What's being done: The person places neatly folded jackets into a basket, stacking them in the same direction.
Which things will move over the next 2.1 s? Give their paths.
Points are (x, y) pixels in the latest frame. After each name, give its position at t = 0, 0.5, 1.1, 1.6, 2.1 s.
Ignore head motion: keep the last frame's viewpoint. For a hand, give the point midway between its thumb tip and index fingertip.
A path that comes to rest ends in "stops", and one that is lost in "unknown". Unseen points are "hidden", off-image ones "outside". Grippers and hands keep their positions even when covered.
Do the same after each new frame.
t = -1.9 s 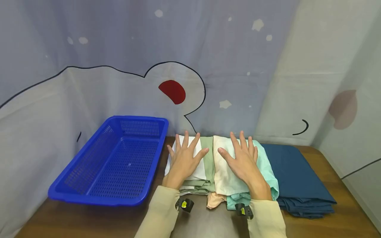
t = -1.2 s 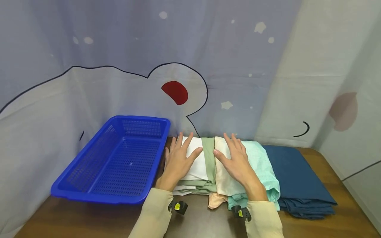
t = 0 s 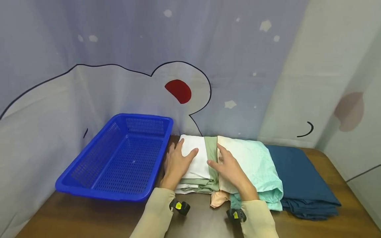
folded white and sage green jacket: (196, 163) (196, 163) (197, 165) (200, 159) (204, 153)
left hand: (188, 143) (182, 150) (182, 151) (186, 144) (187, 137)
right hand: (211, 150) (211, 155) (210, 155) (212, 150) (220, 140)

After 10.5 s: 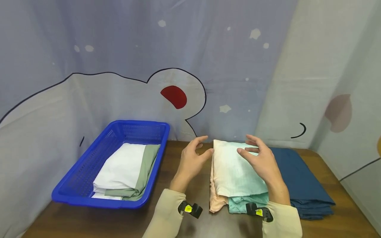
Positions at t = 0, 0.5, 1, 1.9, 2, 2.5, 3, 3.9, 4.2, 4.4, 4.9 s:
folded peach and mint gradient jacket: (241, 175) (241, 175) (241, 175) (236, 174) (234, 174) (231, 175) (228, 173) (219, 164) (216, 162) (214, 162) (210, 161)
left hand: (208, 143) (207, 149) (211, 151) (212, 161) (212, 162) (210, 161) (207, 158) (198, 150) (195, 147) (193, 147) (189, 145)
right hand: (240, 142) (244, 148) (249, 152) (249, 161) (248, 160) (244, 160) (242, 155) (235, 148) (232, 147) (230, 146) (227, 144)

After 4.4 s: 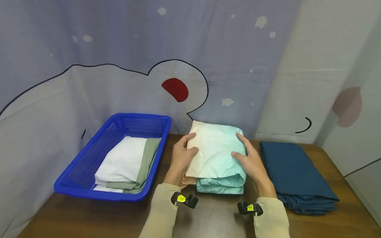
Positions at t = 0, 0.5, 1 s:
folded peach and mint gradient jacket: (215, 157) (211, 155) (207, 155)
left hand: (194, 141) (190, 140) (186, 139)
right hand: (232, 141) (229, 139) (225, 138)

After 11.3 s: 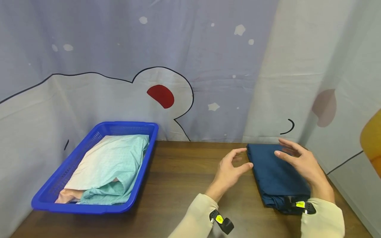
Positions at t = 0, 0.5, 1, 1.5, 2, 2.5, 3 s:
folded dark blue jacket: (280, 177) (280, 177) (280, 177) (258, 174) (250, 173) (243, 165) (236, 156)
left hand: (247, 155) (252, 165) (252, 170) (239, 167) (233, 164) (226, 155) (219, 146)
right hand: (273, 145) (281, 150) (284, 156) (266, 158) (258, 156) (252, 148) (248, 141)

